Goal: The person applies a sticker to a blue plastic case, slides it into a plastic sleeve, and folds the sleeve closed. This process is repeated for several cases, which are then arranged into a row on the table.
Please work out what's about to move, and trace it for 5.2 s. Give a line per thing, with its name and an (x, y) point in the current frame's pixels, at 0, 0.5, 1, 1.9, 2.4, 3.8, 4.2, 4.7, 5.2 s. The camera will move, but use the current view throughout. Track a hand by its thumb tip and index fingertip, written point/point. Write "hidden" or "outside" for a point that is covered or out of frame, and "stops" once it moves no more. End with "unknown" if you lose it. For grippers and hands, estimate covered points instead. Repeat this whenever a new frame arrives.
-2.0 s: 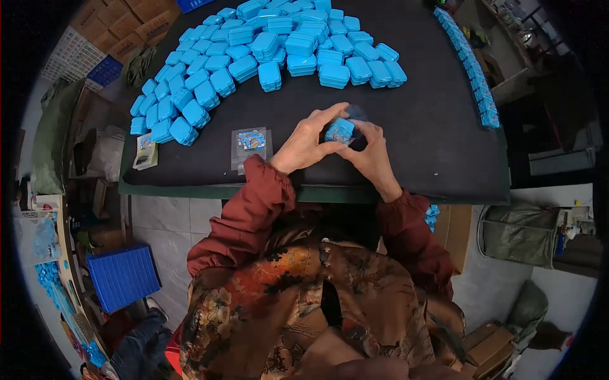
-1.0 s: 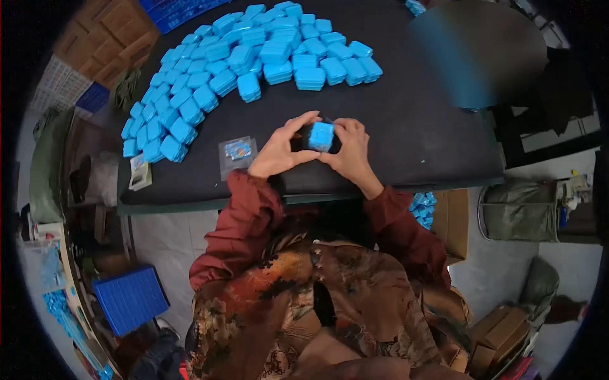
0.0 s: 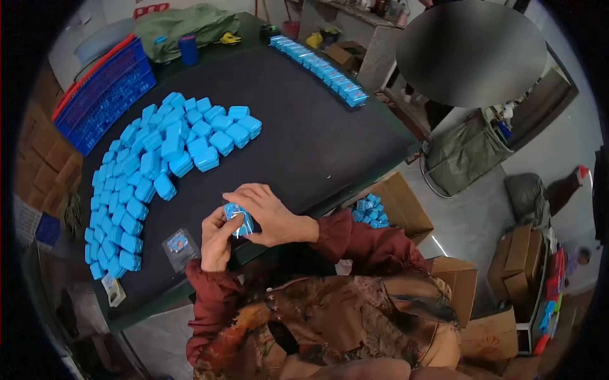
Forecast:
blue plastic case: (239, 219) (373, 102) (364, 107) (357, 111) stops
clear printed plastic sleeve: (239, 219) (373, 102) (364, 107) (357, 111) stops
clear printed plastic sleeve: (180, 248) (180, 248) (180, 248) (181, 247) (200, 246) (205, 235) (206, 226) (214, 242) (225, 202)
left hand: (241, 216)/(243, 206) (227, 233)/(216, 218) (220, 241)/(212, 230) (176, 258)/(165, 248) (168, 258)/(172, 262) (191, 245)/(198, 250) (191, 238)/(196, 248) (203, 234)/(202, 236) (176, 193)/(165, 196)
right hand: (247, 233)/(227, 197) (368, 105)/(389, 88) (360, 108)/(380, 98) (208, 251)/(186, 247) (216, 239)/(208, 241) (208, 226)/(211, 229) (211, 224)/(214, 225) (222, 250)/(226, 249) (240, 194)/(236, 204)

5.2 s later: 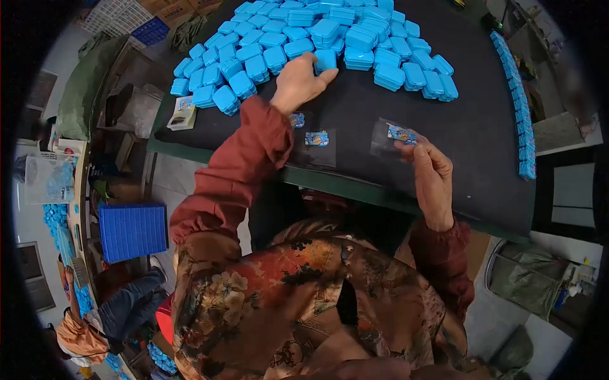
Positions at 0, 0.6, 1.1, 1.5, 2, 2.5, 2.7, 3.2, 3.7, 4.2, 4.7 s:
blue plastic case: (325, 62) (355, 122) (359, 139) (371, 141) (402, 140) (402, 140) (401, 139) (399, 144) (421, 165) (427, 177) (433, 180)
clear printed plastic sleeve: (395, 139) (400, 136) (396, 139) (402, 140) (412, 137) (409, 137) (408, 135) (402, 143) (427, 164) (431, 179) (437, 181)
left hand: (337, 79)/(320, 72) (357, 136)/(362, 102) (358, 156)/(359, 123) (371, 161)/(377, 124) (380, 153)/(390, 114) (392, 155)/(406, 118) (395, 153)/(406, 116) (386, 160)/(398, 131) (412, 170)/(406, 162) (421, 171)/(421, 166) (425, 163)/(428, 159)
right hand: (420, 149)/(405, 152) (428, 143)/(412, 145) (423, 146)/(403, 152) (413, 157)/(407, 139) (401, 145)/(422, 124) (390, 155)/(409, 132) (391, 160)/(409, 134) (385, 160)/(403, 141) (399, 176)/(435, 136) (405, 184)/(443, 147) (407, 189)/(437, 156)

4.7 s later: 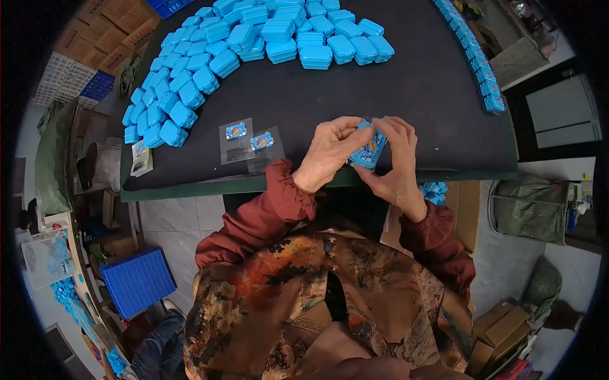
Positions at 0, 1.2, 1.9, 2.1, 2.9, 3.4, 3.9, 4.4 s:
blue plastic case: (368, 145) (499, 118) stops
clear printed plastic sleeve: (368, 145) (499, 118) stops
clear printed plastic sleeve: (264, 147) (264, 147) (262, 148) (275, 146) (283, 138) (285, 138) (287, 140) (289, 142)
left hand: (368, 129)/(373, 125) (337, 159)/(336, 136) (235, 154)/(228, 140) (236, 156)/(228, 143) (251, 135)/(261, 133) (247, 134)/(258, 134) (260, 141)/(266, 152) (251, 142)/(258, 137)
right hand: (361, 162)/(376, 118) (490, 114)/(507, 117) (287, 160)/(264, 137) (287, 163)/(266, 146) (296, 143)/(269, 111) (281, 143)/(283, 136) (287, 134)/(286, 130) (300, 138)/(299, 137)

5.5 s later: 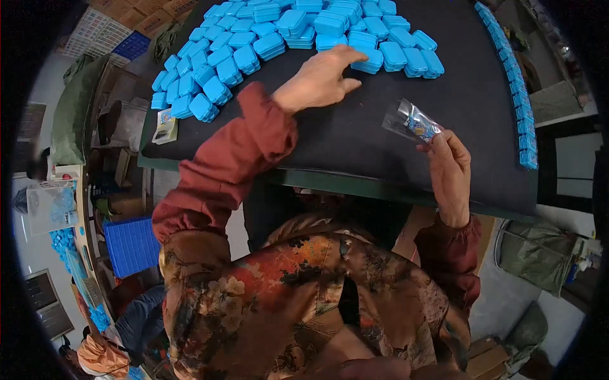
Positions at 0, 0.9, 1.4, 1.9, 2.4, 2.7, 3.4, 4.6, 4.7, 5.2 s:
blue plastic case: (367, 60) (359, 111) (354, 131) (358, 141) (363, 144) (370, 126) (380, 124) (533, 180) (532, 183) (528, 177)
clear printed plastic sleeve: (412, 123) (402, 130) (396, 133) (403, 141) (395, 148) (395, 117) (383, 121) (533, 180) (532, 184) (528, 177)
left hand: (357, 83)/(366, 59) (357, 127)/(356, 91) (349, 145)/(358, 116) (353, 155)/(362, 126) (357, 156)/(371, 125) (366, 144)/(373, 110) (375, 144)/(384, 105) (384, 167)/(388, 139) (380, 165)/(385, 138) (347, 137)/(348, 112)
right hand: (437, 139)/(428, 142) (431, 133)/(418, 135) (425, 137)/(415, 144) (430, 145)/(416, 154) (416, 145)/(405, 157) (413, 135)/(444, 111) (374, 146)/(389, 117) (523, 175)/(545, 181) (524, 177)/(545, 186) (517, 169)/(542, 181)

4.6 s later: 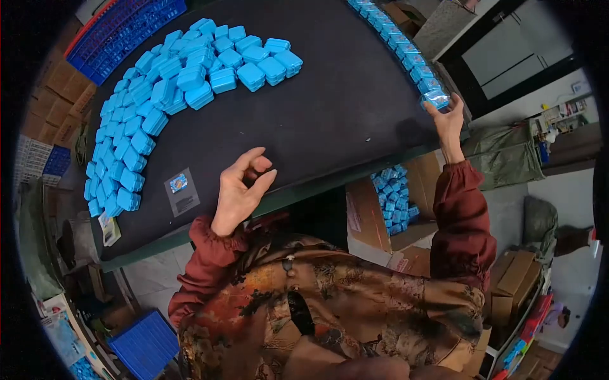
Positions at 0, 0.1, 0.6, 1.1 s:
left hand: (273, 175)/(266, 150) (270, 175)/(263, 151) (229, 168)/(220, 148) (165, 198)/(163, 189)
right hand: (426, 102)/(453, 94) (431, 103)/(458, 98) (421, 101)/(453, 95) (207, 193)/(180, 179)

